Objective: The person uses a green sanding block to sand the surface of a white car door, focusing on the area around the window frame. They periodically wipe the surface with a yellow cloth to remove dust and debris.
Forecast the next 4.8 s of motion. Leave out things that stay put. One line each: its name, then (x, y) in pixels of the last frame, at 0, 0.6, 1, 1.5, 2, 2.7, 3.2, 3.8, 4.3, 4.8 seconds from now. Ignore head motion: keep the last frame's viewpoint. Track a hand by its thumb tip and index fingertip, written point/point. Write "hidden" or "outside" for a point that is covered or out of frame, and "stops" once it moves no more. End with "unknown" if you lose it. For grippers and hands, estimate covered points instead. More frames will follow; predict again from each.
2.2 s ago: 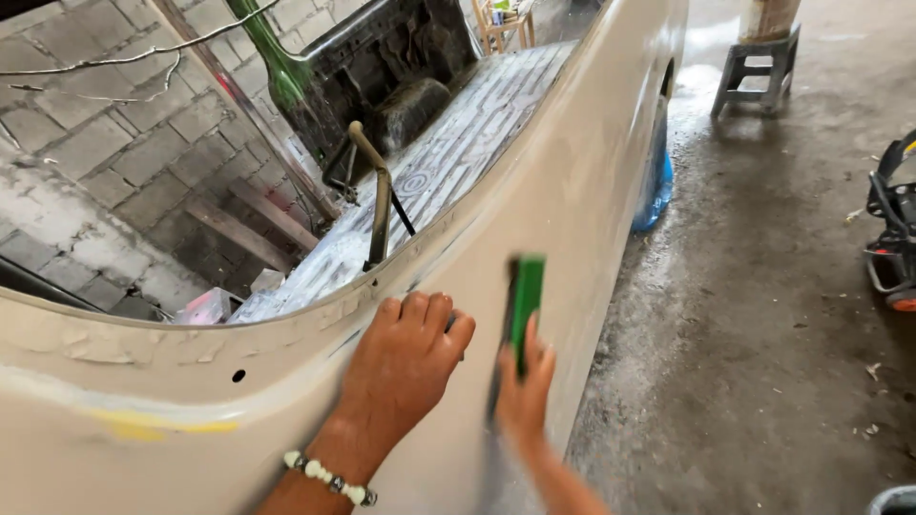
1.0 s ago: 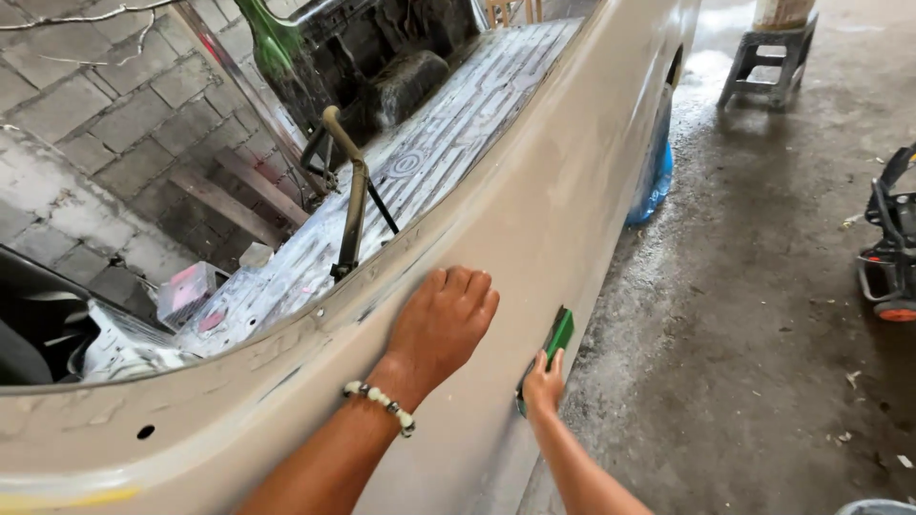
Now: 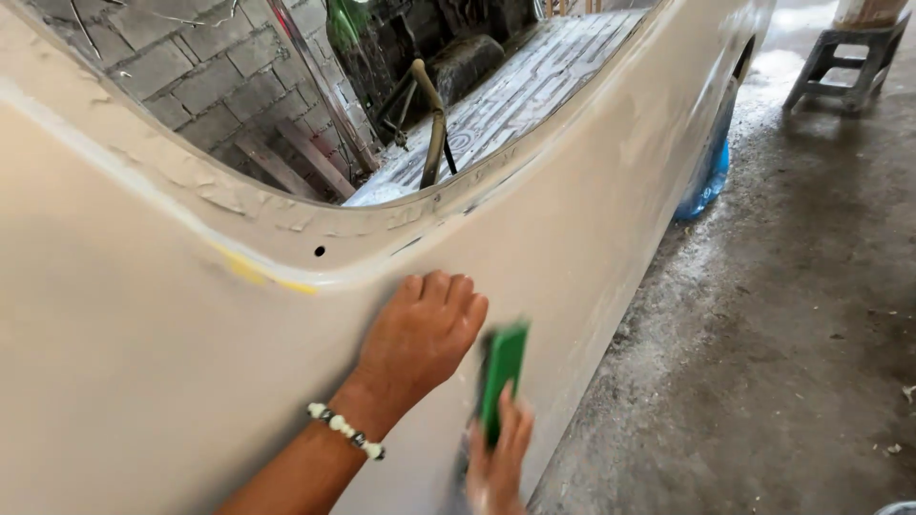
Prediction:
green sanding block: (495, 398) (501, 398) (533, 329) (596, 201) (614, 127) (596, 168) (604, 177) (622, 222) (575, 279) (578, 238)
yellow cloth with dark pad: hidden hidden hidden hidden hidden hidden hidden (602, 138) (610, 126) (612, 122)
left hand: (460, 314)/(456, 310) (500, 345)/(503, 332) (523, 310)/(522, 297) (565, 201)/(565, 193) (566, 175)/(570, 171) (588, 125)/(584, 117) (610, 115)/(609, 109) (597, 155)/(610, 97) (597, 122)/(609, 104) (614, 101)/(610, 99)
right hand: (494, 400)/(527, 373) (484, 410)/(518, 384) (521, 339)/(553, 315) (580, 220)/(608, 200) (589, 161)/(618, 136) (576, 180)/(605, 153) (592, 188)/(623, 162) (608, 235)/(628, 224) (576, 270)/(602, 252) (565, 252)/(596, 221)

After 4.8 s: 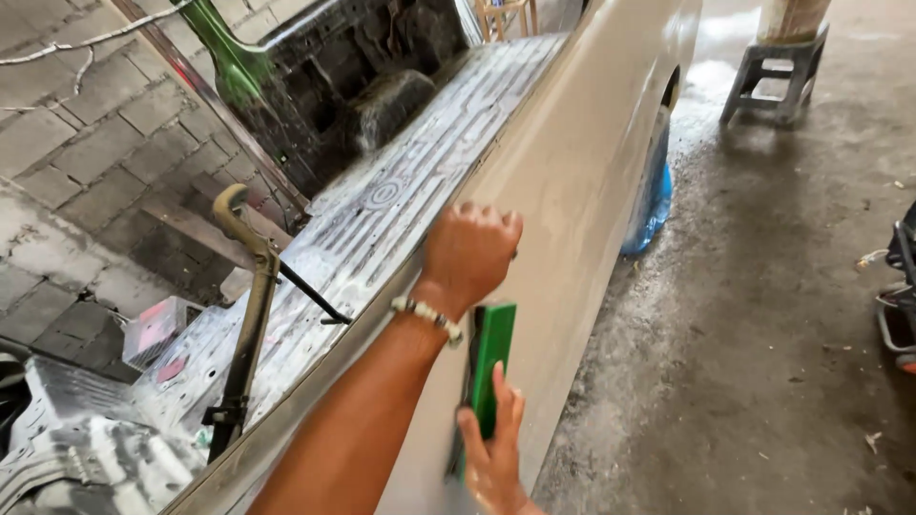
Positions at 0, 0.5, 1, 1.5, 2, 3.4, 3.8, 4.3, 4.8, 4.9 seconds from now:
green sanding block: (485, 383) (512, 285) (507, 274) (541, 276) (562, 296) (526, 361) (527, 326) (551, 288) (564, 203) (580, 156)
yellow cloth with dark pad: (497, 273) (501, 264) (505, 256) (506, 253) (503, 250) (505, 240) (508, 240) (515, 246) (524, 252) (524, 251)
left hand: (501, 239)/(497, 236) (513, 215)/(505, 202) (505, 236)/(492, 207) (496, 233)/(492, 208) (501, 233)/(497, 211) (502, 226)/(498, 197) (505, 225)/(499, 197) (513, 237)/(508, 211) (518, 245)/(519, 200) (522, 252)/(522, 199)
right hand: (470, 402)/(505, 360) (503, 298)/(533, 266) (492, 279)/(521, 243) (528, 286)/(555, 261) (545, 311)/(568, 296) (526, 353)/(550, 332) (526, 319)/(552, 295) (543, 296)/(565, 273) (550, 226)/(575, 194) (559, 194)/(583, 166)

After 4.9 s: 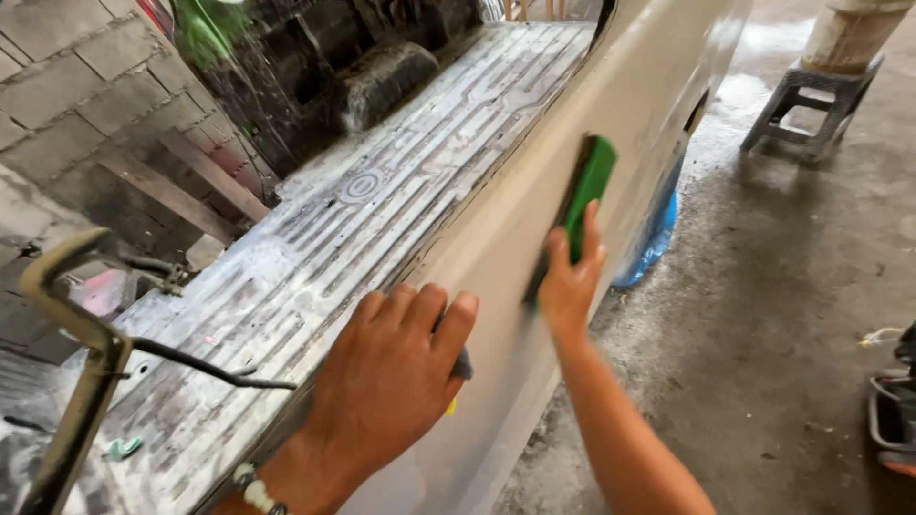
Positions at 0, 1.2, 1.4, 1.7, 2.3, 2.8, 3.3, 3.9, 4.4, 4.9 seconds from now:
green sanding block: (575, 215) (548, 271) (547, 281) (586, 172) (519, 283) (522, 334) (549, 329) (589, 266) (579, 290) (561, 330)
yellow cloth with dark pad: (457, 386) hidden hidden hidden (483, 331) hidden hidden hidden hidden hidden
left hand: (458, 379)/(465, 306) (537, 245)/(531, 240) (583, 159)/(573, 159) (548, 177)/(548, 154) (474, 304)/(477, 274) (500, 288)/(508, 260) (514, 285)/(510, 269) (510, 279)/(510, 271) (514, 270)/(515, 259) (515, 268)/(518, 253)
right hand: (541, 262)/(579, 228) (519, 311)/(555, 269) (529, 299)/(565, 263) (558, 207)/(593, 177) (514, 290)/(553, 246) (507, 359)/(543, 317) (533, 343)/(564, 311) (568, 295)/(595, 271) (563, 313)/(588, 292) (562, 325)/(585, 304)

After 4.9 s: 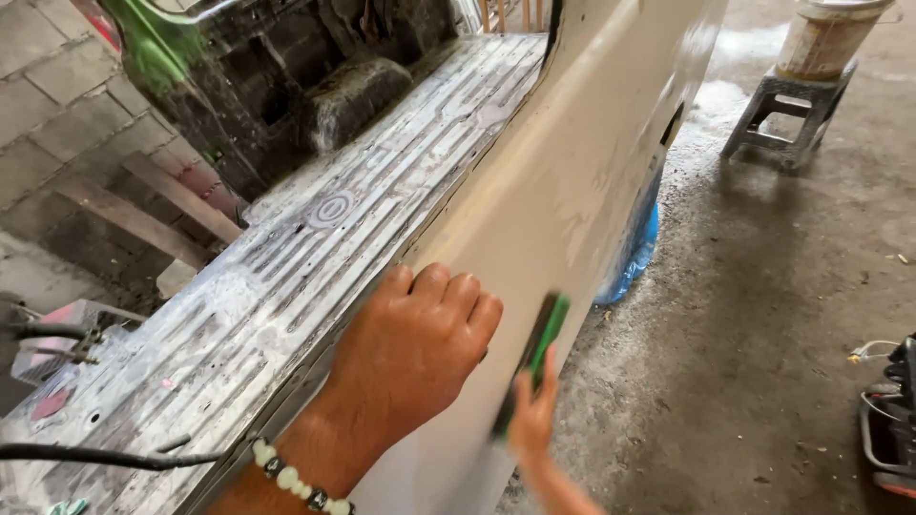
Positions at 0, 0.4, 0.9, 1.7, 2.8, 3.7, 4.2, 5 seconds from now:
green sanding block: (534, 360) (540, 330) (527, 339) (497, 305) (548, 268) outside outside outside
yellow cloth with dark pad: hidden (476, 361) (475, 357) hidden (584, 164) (679, 451) outside outside
left hand: (466, 325)/(469, 309) (464, 331)/(467, 310) (461, 339)/(460, 321) (452, 346)/(456, 323) (574, 146)/(570, 142) (574, 370)/(576, 366) outside outside
right hand: (535, 356)/(559, 332) (541, 329)/(564, 307) (522, 340)/(554, 310) (501, 300)/(535, 256) (529, 290)/(567, 257) outside outside outside

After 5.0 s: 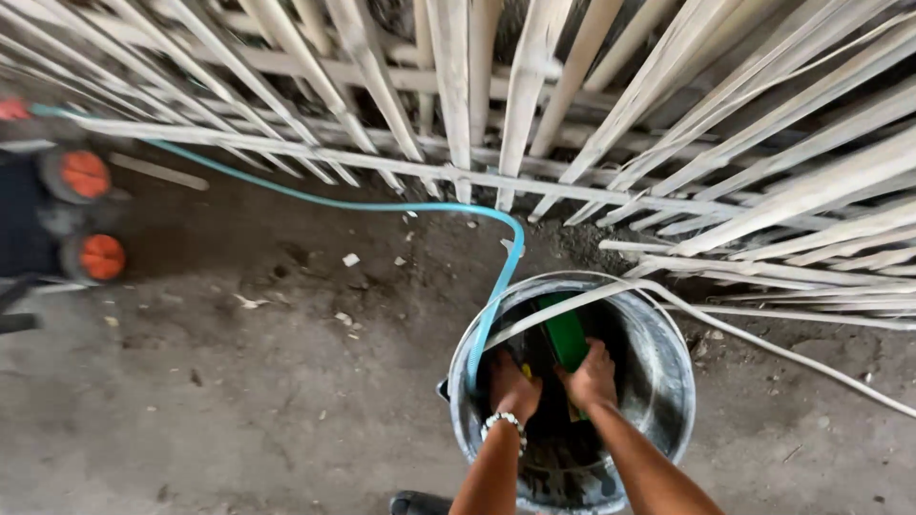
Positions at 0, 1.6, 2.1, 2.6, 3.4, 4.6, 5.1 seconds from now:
green sanding block: (568, 348) hidden (362, 411) hidden outside hidden hidden

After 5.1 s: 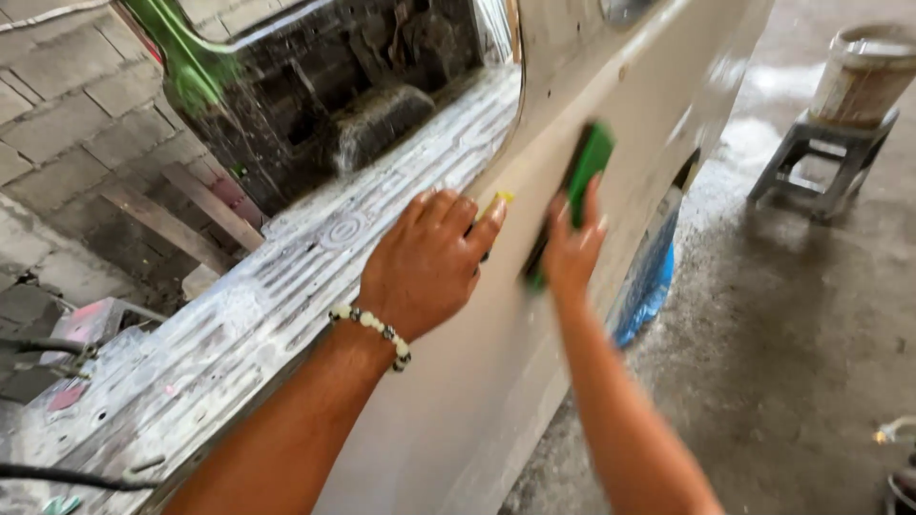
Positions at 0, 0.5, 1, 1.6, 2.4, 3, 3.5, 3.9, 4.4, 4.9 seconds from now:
green sanding block: (571, 197) (506, 277) (495, 335) (561, 241) (573, 282) (569, 228) (594, 202) (607, 230) (648, 245) (645, 102)
yellow cloth with dark pad: (498, 206) (482, 210) (486, 224) (499, 234) hidden hidden hidden hidden (706, 16) (598, 121)
left hand: (471, 267)/(485, 227) (472, 268)/(479, 227) (473, 267)/(478, 232) (471, 248)/(481, 229) (476, 247)/(487, 225) (512, 211)/(514, 190) (625, 91)/(628, 77) (629, 86)/(627, 80) (695, 12)/outside (603, 135)/(618, 104)
right hand: (542, 217)/(580, 191) (512, 272)/(551, 238) (497, 332)/(532, 295) (522, 273)/(558, 242) (549, 291)/(581, 272) (552, 240)/(593, 208) (567, 235)/(603, 199) (594, 245)/(624, 206) (630, 258)/(657, 225) (620, 128)/(655, 93)

